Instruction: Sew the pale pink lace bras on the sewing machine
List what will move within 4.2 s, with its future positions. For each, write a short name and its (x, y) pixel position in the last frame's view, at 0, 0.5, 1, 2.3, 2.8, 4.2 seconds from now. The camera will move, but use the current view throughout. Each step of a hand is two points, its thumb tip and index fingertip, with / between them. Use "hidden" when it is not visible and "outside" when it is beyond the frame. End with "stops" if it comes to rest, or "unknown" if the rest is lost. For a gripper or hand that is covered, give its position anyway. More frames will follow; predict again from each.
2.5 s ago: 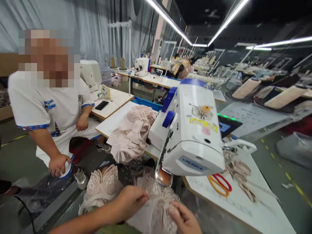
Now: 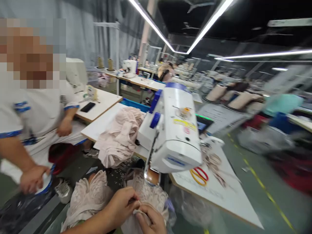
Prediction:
pale pink lace bra: (146, 205) (153, 206) (157, 207) (156, 202) (152, 198) (157, 194)
left hand: (136, 203)/(138, 205) (147, 195)/(148, 198) (151, 198)/(152, 199) (151, 199)/(152, 201) (150, 200)/(153, 201) (144, 177)/(155, 178)
right hand: (138, 214)/(135, 217) (148, 202)/(145, 202) (157, 197)/(156, 200) (156, 202)/(152, 202) (154, 204)/(151, 205) (163, 178)/(164, 186)

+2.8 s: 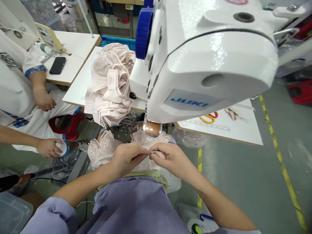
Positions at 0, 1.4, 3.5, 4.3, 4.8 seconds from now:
pale pink lace bra: (149, 151) (155, 146) (162, 141) (157, 139) (151, 156)
left hand: (147, 154)/(150, 154) (139, 133)/(151, 131) (146, 134)/(151, 130) (142, 132)/(145, 127) (140, 148)/(139, 154)
right hand: (153, 155)/(149, 157) (160, 129)/(162, 137) (165, 124)/(161, 126) unknown

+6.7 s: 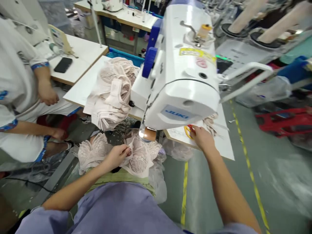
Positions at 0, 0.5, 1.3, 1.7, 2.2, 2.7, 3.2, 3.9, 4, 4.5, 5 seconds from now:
pale pink lace bra: (139, 156) (134, 155) (132, 152) (135, 151) (134, 153) (134, 157) (142, 164) (153, 143) (154, 143) (154, 143) (151, 143)
red and yellow scissors: (190, 132) (152, 175) (138, 166) (134, 160) (154, 163) (187, 132) stops
left hand: (131, 148)/(129, 155) (127, 145)/(129, 150) (125, 144)/(126, 150) (127, 145)/(127, 150) (123, 140)/(124, 141) (125, 140)/(126, 143) (152, 155)/(144, 161) (147, 137)/(149, 133) (147, 136)/(149, 132) (146, 135)/(147, 132) (144, 134)/(143, 134)
right hand: (192, 130)/(192, 126) (154, 181)/(155, 168) (140, 175)/(141, 161) (136, 166)/(136, 155) (156, 165)/(157, 159) (171, 138)/(172, 135) (156, 152)/(149, 151) (157, 126)/(156, 127) (156, 125)/(154, 123) (155, 125)/(154, 122) (154, 124)/(153, 120)

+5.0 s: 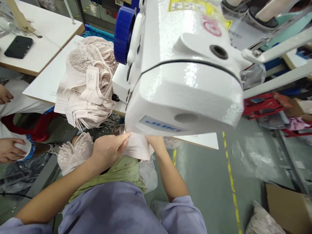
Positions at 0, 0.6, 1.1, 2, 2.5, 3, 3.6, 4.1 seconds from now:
pale pink lace bra: (137, 147) (139, 146) (141, 147) (136, 158) (130, 165) (119, 189) (132, 179) (127, 186)
left hand: (128, 140)/(128, 137) (128, 143)/(131, 139) (129, 145)/(132, 141) (129, 167)/(129, 153) (123, 166)/(122, 165) (104, 178)/(97, 187) (135, 172)/(125, 175) (132, 167)/(130, 169)

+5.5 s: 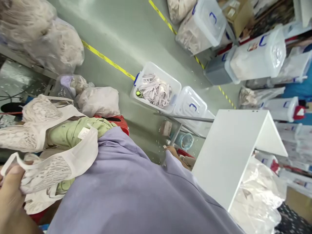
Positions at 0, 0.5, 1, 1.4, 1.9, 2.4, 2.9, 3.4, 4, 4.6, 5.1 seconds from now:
pale pink lace bra: hidden hidden (72, 166) (71, 166) (49, 176) (24, 188) (8, 214) outside (13, 232) outside outside
pale pink bra strap: hidden (159, 142) (127, 108) (86, 117) hidden outside hidden outside outside outside outside
right hand: (161, 141)/(161, 139) (158, 141)/(159, 140) (130, 115)/(131, 115) (89, 117)/(91, 116) unknown

